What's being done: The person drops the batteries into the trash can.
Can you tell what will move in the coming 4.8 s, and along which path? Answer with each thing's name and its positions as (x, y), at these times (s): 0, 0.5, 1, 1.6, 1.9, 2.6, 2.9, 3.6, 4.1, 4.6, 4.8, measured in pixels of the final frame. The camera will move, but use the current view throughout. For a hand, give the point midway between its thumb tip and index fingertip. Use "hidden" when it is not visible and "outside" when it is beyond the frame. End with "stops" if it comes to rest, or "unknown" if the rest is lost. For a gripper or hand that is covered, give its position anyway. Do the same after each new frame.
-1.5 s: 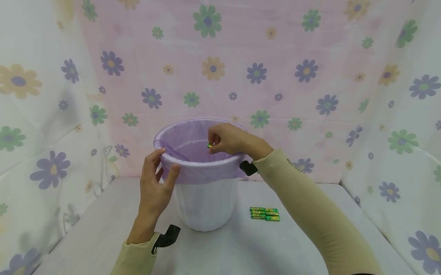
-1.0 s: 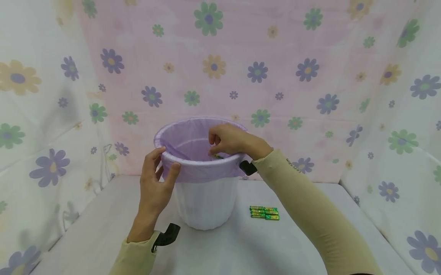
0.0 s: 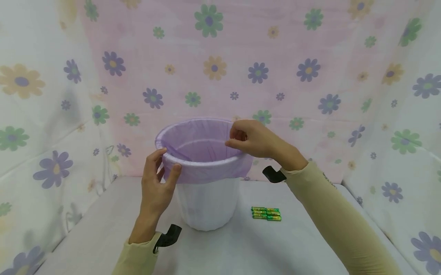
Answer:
green and yellow battery: (274, 218) (274, 218) (274, 218) (274, 218) (274, 218) (274, 218) (274, 218) (272, 223) (271, 222) (271, 203) (269, 188)
right hand: (226, 144) (247, 162) (253, 189) (258, 208) (261, 214) (264, 219) (264, 221) (263, 226) (264, 224) (263, 207) (261, 193)

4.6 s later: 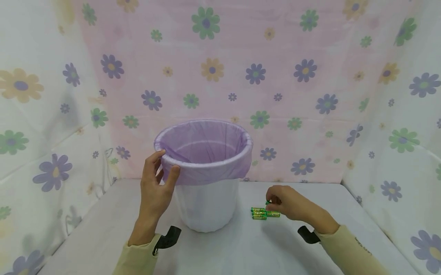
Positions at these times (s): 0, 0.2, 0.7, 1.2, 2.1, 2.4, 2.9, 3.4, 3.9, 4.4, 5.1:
green and yellow battery: (269, 203) (266, 188) (259, 157) (238, 140) (211, 142) (209, 145) hidden hidden hidden hidden hidden
right hand: (262, 207) (260, 193) (253, 162) (233, 145) (206, 147) (205, 149) (204, 148) (209, 145) (234, 145) (253, 163) (255, 195)

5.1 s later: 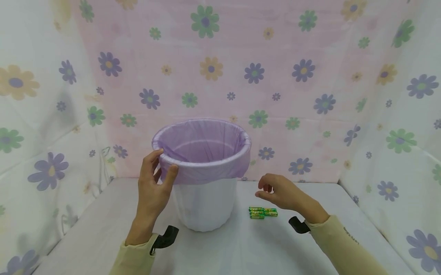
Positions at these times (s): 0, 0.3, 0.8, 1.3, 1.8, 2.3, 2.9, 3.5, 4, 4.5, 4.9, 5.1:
green and yellow battery: (257, 217) (257, 217) (257, 217) (257, 217) (258, 221) (256, 227) (256, 221) (263, 192) (259, 159) (238, 140) (219, 139) (214, 140)
right hand: (253, 194) (251, 206) (248, 219) (246, 223) (248, 226) (250, 230) (251, 223) (259, 198) (255, 166) (233, 146) (217, 144) (212, 145)

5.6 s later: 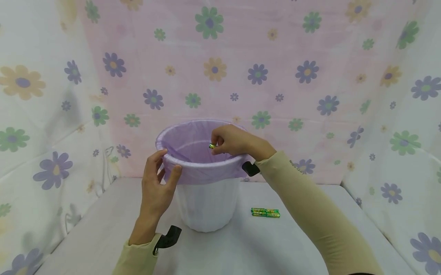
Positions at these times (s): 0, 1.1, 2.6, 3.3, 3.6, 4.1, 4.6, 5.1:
green and yellow battery: (273, 215) (273, 215) (273, 215) (273, 215) (273, 215) (270, 220) (271, 221) (271, 206)
right hand: (209, 150) (220, 142) (264, 201) (263, 217) (262, 218) (263, 223) (263, 223) (263, 210)

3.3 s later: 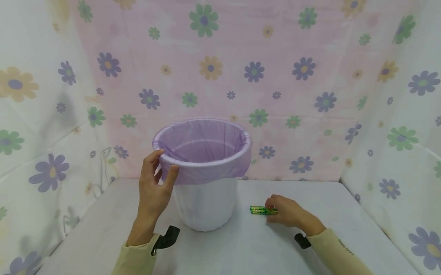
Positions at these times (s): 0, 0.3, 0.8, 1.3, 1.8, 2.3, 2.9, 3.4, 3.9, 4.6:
green and yellow battery: (271, 212) (271, 212) (269, 219) (269, 219) (268, 205) (270, 175) (254, 144) (229, 138) (215, 140) (207, 147)
right hand: (262, 215) (261, 217) (262, 221) (262, 221) (262, 208) (264, 179) (248, 148) (225, 142) (211, 143) (204, 150)

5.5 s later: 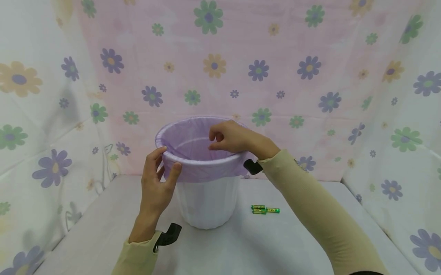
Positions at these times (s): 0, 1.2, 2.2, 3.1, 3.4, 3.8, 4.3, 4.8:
green and yellow battery: (259, 212) (259, 212) (259, 212) (259, 212) (259, 212) (260, 213) (258, 223) (257, 227)
right hand: (207, 145) (256, 167) (254, 201) (250, 216) (250, 218) (250, 218) (251, 227) (251, 230)

